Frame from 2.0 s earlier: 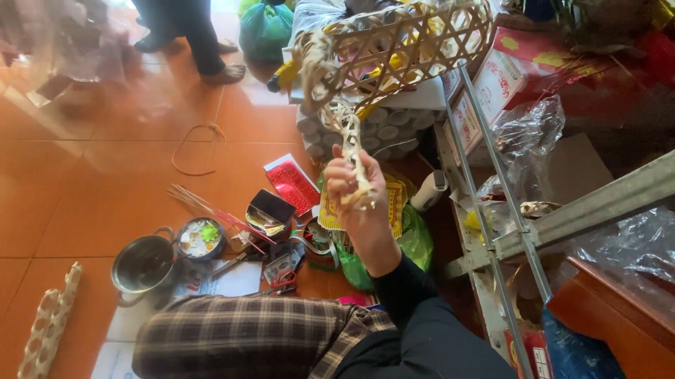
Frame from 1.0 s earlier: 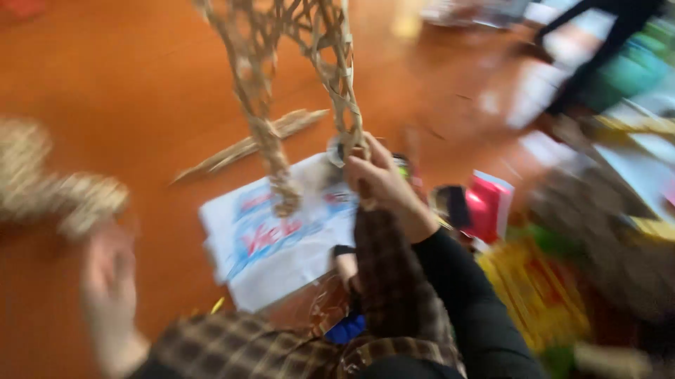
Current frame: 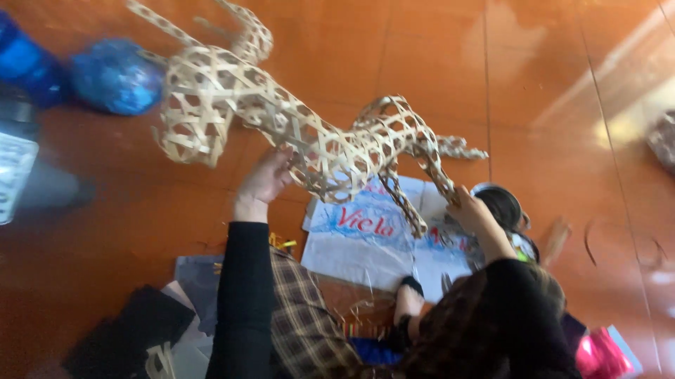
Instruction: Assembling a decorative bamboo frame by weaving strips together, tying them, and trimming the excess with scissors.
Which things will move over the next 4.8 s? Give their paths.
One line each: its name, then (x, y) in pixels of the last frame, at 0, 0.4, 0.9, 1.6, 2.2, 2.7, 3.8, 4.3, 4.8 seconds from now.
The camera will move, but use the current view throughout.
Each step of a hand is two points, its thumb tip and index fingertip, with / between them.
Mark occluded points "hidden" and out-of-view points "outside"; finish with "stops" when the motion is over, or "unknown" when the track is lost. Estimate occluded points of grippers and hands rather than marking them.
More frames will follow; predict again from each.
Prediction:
woven bamboo horse frame: (337, 160) (369, 131) (395, 126) (387, 132) (407, 142) (409, 149) (377, 141) (370, 130) (361, 103)
left hand: (304, 139)/(297, 144) (388, 156)/(373, 144) (418, 146)/(402, 126) (398, 166)/(388, 143) (395, 173)/(393, 121) (375, 165)/(383, 127) (365, 147)/(364, 137) (380, 179)/(374, 178) (332, 130)/(329, 114)
right hand: (445, 207)/(453, 196) (430, 208)/(428, 187) (434, 186)/(428, 177) (414, 154)/(381, 115) (443, 155)/(412, 121) (441, 144)/(398, 121) (398, 118)/(365, 92) (394, 104)/(368, 74) (518, 123)/(512, 71)

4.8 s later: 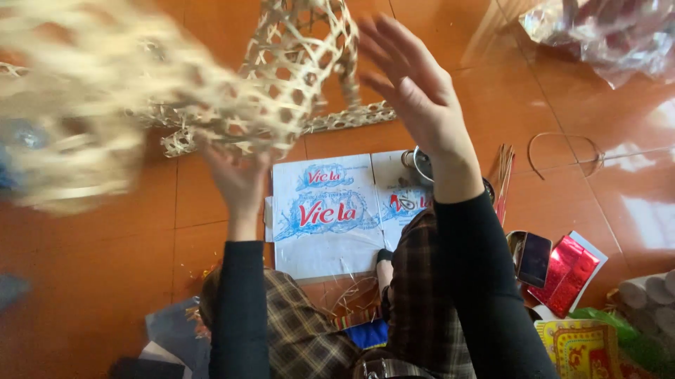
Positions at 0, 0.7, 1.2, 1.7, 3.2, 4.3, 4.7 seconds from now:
woven bamboo horse frame: (258, 100) (236, 105) (200, 97) (221, 117) (317, 140) (317, 122) (292, 127)
left hand: (236, 139)/(229, 122) (179, 195)/(143, 182) (154, 180)/(134, 153) (149, 209)/(148, 167) (339, 182)/(336, 183) (344, 174)/(328, 174) (321, 168)/(274, 161)
right hand: (397, 82)/(377, 27) (439, 84)/(453, 62) (442, 73)/(430, 68) (463, 71)/(461, 76) (394, 146)/(391, 131) (327, 140)/(304, 142) (369, 133)/(348, 125)

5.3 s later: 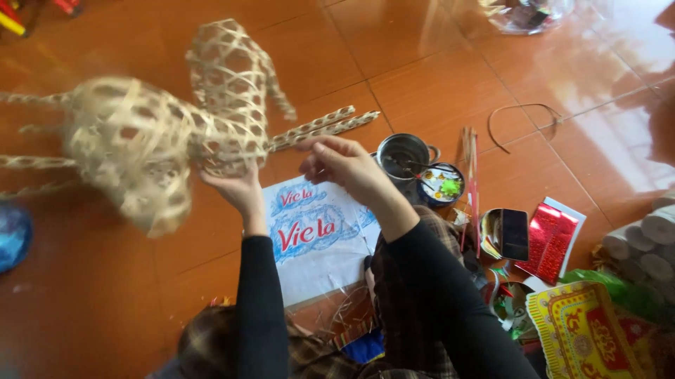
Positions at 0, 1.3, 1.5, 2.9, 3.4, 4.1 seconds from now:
woven bamboo horse frame: (216, 132) (143, 153) (103, 177) (69, 203) (223, 206) (223, 206)
woven bamboo leg tube: (314, 135) (314, 135) (314, 135) (274, 181) (264, 228) (261, 199)
left hand: (253, 149)/(195, 156) (155, 227)/(146, 219) (120, 240)/(85, 238) (96, 223)/(62, 255) (231, 197)/(220, 180) (266, 189)/(257, 161)
right hand: (316, 147)/(299, 145) (313, 157)/(303, 159) (336, 150)/(327, 151) (232, 165)/(236, 161) (256, 191)/(262, 193) (259, 175)/(265, 177)

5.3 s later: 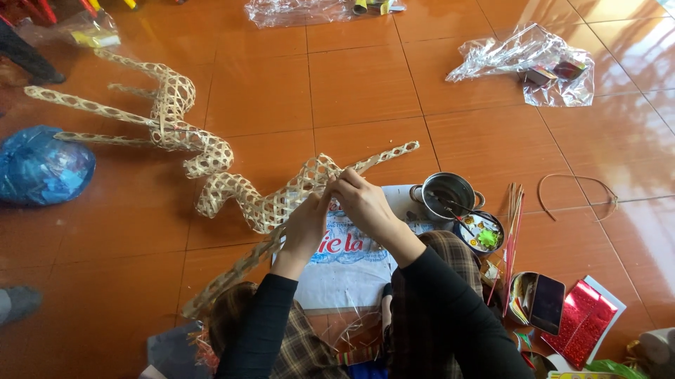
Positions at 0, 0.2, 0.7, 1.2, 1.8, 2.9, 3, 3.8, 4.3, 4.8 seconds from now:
woven bamboo leg tube: (264, 251) (256, 255) (252, 255) (263, 253) (278, 256) (252, 239) (252, 243) (273, 250) (253, 254) (300, 232)
left hand: (327, 205)/(334, 180) (314, 200)/(315, 171) (321, 198)/(327, 178) (322, 201)/(331, 176) (335, 212)/(341, 201) (301, 201)/(303, 194) (300, 201)/(306, 200) (330, 211)/(324, 176) (317, 194)/(317, 186) (332, 222)/(335, 218)
right hand: (334, 191)/(332, 191) (359, 191)/(355, 189) (352, 178)/(356, 180) (346, 180)/(348, 177) (341, 204)/(342, 174) (346, 333)/(355, 314) (347, 330)/(353, 313) (324, 203)/(322, 205) (334, 201)/(332, 199) (332, 205)/(340, 210)

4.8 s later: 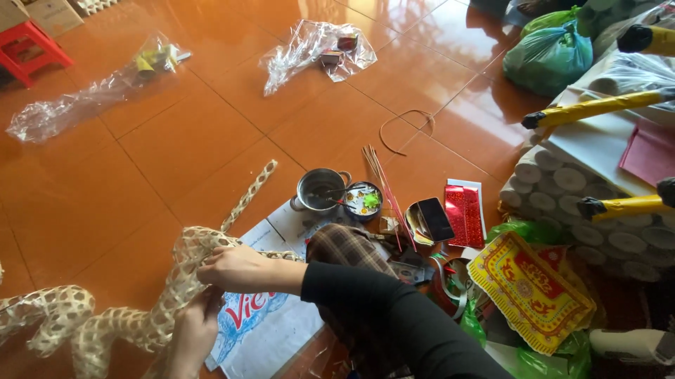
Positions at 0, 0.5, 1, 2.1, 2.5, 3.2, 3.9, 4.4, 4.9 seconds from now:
woven bamboo leg tube: (174, 342) (176, 333) (168, 327) (134, 353) (142, 356) (152, 326) (207, 360) (222, 359) (233, 365)
left hand: (219, 296)/(223, 289) (214, 314)/(215, 295) (202, 298)/(197, 282) (218, 313)/(221, 304) (195, 306)/(189, 290) (170, 318)/(155, 307) (192, 337)/(193, 329) (191, 336)/(188, 332) (215, 337)/(205, 330)
right hand: (204, 284)/(215, 283) (222, 278)/(217, 283) (208, 299)/(221, 303) (213, 299)/(220, 293) (214, 307)/(229, 312) (193, 322)/(181, 326) (203, 333)/(191, 336) (221, 323)/(212, 331) (208, 329)/(208, 335)

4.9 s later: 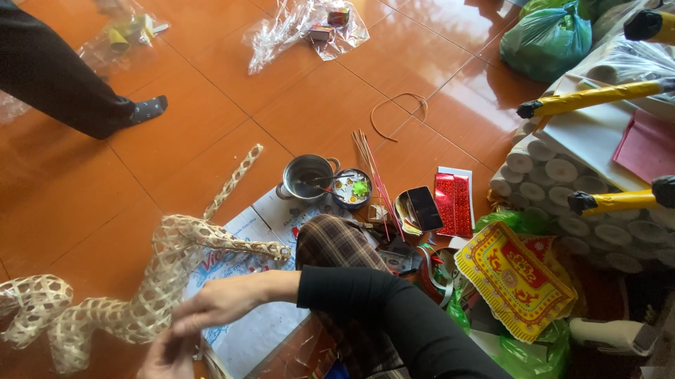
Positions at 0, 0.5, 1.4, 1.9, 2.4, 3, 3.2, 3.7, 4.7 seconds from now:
woven bamboo leg tube: (211, 363) (208, 363) (211, 365) (202, 363) (196, 362) (192, 359) (194, 360) stops
thin white tying strip: hidden (165, 360) (168, 357) (160, 364) (159, 359) (151, 367) (165, 345) (143, 370) hidden
left hand: (194, 332)/(183, 325) (185, 336)/(181, 331) (190, 336)/(185, 332) (183, 338)/(170, 342) (176, 333)/(164, 333) (165, 339)/(170, 343) (174, 347)/(174, 358) (163, 341)/(176, 350) (179, 342)/(159, 359)
right hand: (181, 330)/(183, 335) (187, 331)/(178, 333) (201, 335)/(192, 333) (188, 332)/(175, 336) (177, 338)/(161, 332) (179, 311)/(172, 315) (177, 314)/(183, 312) (180, 333)/(180, 332) (184, 338)/(184, 336)

